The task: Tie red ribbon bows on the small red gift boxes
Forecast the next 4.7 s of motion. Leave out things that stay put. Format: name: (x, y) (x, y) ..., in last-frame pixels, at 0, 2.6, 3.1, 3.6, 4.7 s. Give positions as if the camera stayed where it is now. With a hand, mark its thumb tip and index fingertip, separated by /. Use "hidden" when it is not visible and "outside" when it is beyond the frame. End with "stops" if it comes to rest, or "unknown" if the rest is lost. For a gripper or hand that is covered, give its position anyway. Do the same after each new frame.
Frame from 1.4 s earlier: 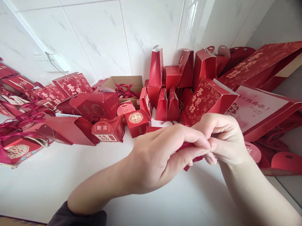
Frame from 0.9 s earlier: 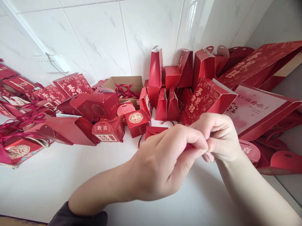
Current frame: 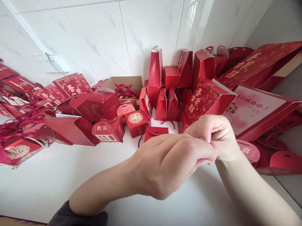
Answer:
left hand: (201, 156)/(210, 159) (190, 156)/(196, 163) (202, 157)/(212, 165) (198, 158)/(205, 161) (210, 160)/(218, 164)

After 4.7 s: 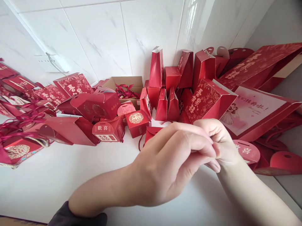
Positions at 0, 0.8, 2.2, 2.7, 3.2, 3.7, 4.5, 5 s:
red satin ribbon: hidden hidden hidden hidden hidden (211, 163) (207, 154) (192, 157)
left hand: (212, 159)/(220, 163) (203, 149)/(210, 151) (194, 157)/(210, 157) (203, 160)/(221, 175) (206, 161)/(216, 168) (215, 162)/(209, 160) (217, 168)/(208, 163) (199, 154)/(196, 148)
right hand: (217, 150)/(209, 156) (204, 146)/(204, 147) (195, 151)/(206, 150) (203, 156)/(207, 153) (195, 156)/(206, 153) (220, 171)/(212, 153) (216, 175)/(207, 153) (200, 166)/(203, 152)

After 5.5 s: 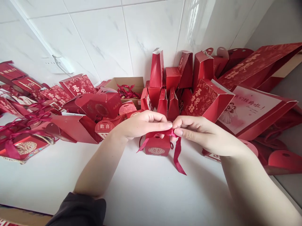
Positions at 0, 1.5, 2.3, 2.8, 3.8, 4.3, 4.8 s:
red satin ribbon: (176, 137) hidden hidden (170, 168) (173, 133) (220, 143) (194, 153)
left hand: (175, 126)/(165, 134) (205, 181)/(193, 175) (201, 186)/(189, 177) (187, 152)/(179, 152) (160, 133)/(153, 137) (136, 142)/(135, 146) (132, 117)/(130, 123)
right hand: (176, 133)/(175, 139) (186, 162)/(185, 153) (191, 170)/(186, 160) (200, 154)/(188, 144) (182, 135)/(182, 145) (271, 132)/(249, 139) (248, 155)/(225, 140)

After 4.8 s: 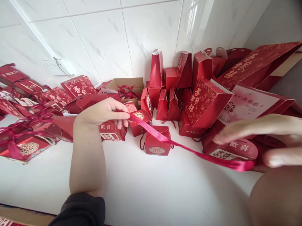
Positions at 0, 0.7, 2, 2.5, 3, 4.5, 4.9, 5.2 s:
red satin ribbon: (193, 152) (186, 147) (195, 151) (193, 152) (185, 152) (180, 148) (178, 147) (178, 147)
small red gift box with cord handles: (158, 142) (158, 142) (164, 146) (164, 146) (165, 146) (166, 151) stops
left hand: (133, 117)/(130, 123) (166, 127)/(161, 131) (156, 135)/(156, 140) (159, 141)/(160, 142) (166, 141)/(163, 141) (159, 145)/(150, 148) (155, 141)/(147, 139) (161, 143)/(154, 142)
right hand: (247, 153)/(224, 138) (166, 125)/(171, 132) (178, 131)/(183, 141) (177, 136)/(182, 145) (172, 138)/(178, 147) (168, 131)/(170, 139) (163, 137)/(167, 144) (162, 137)/(166, 144)

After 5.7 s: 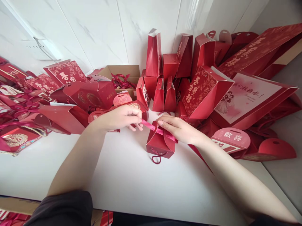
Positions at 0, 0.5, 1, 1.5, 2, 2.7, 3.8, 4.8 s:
red satin ribbon: (160, 132) (158, 131) (167, 136) (170, 136) (165, 140) (163, 140) (180, 116) (173, 71)
small red gift box with cord handles: (160, 142) (161, 140) (161, 140) (160, 141) (156, 142) (153, 143) (158, 141) (163, 106)
left hand: (144, 122)/(140, 126) (104, 96)/(101, 106) (123, 101)/(121, 105) (155, 126)/(148, 126) (148, 144)/(134, 147) (143, 130)/(135, 137) (137, 90)/(138, 100) (178, 73)/(176, 82)
right hand: (160, 121)/(159, 132) (170, 114)/(166, 120) (182, 133)/(182, 137) (173, 134)/(177, 139) (172, 143)/(168, 133) (177, 143)/(174, 146) (201, 112)/(186, 106) (182, 68)/(178, 73)

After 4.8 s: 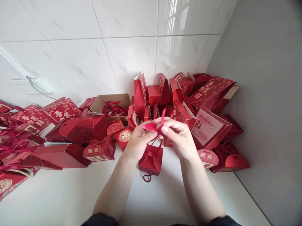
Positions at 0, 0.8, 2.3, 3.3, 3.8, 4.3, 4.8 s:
red satin ribbon: (156, 128) (162, 124) (158, 130) (156, 129) (155, 136) (157, 152) (159, 145)
small red gift box with cord handles: (151, 159) (152, 162) (154, 161) (155, 160) (151, 169) (160, 165) (158, 160)
left hand: (159, 130)/(159, 132) (162, 137)/(164, 135) (159, 136)/(162, 135) (155, 134)/(157, 135) (149, 136)/(151, 133) (161, 163)/(157, 150) (160, 157)/(155, 149)
right hand: (161, 128)/(159, 132) (162, 129)/(169, 122) (164, 130)/(166, 128) (163, 130)/(167, 118) (152, 141)/(150, 142) (152, 141)/(152, 147) (158, 138)/(160, 145)

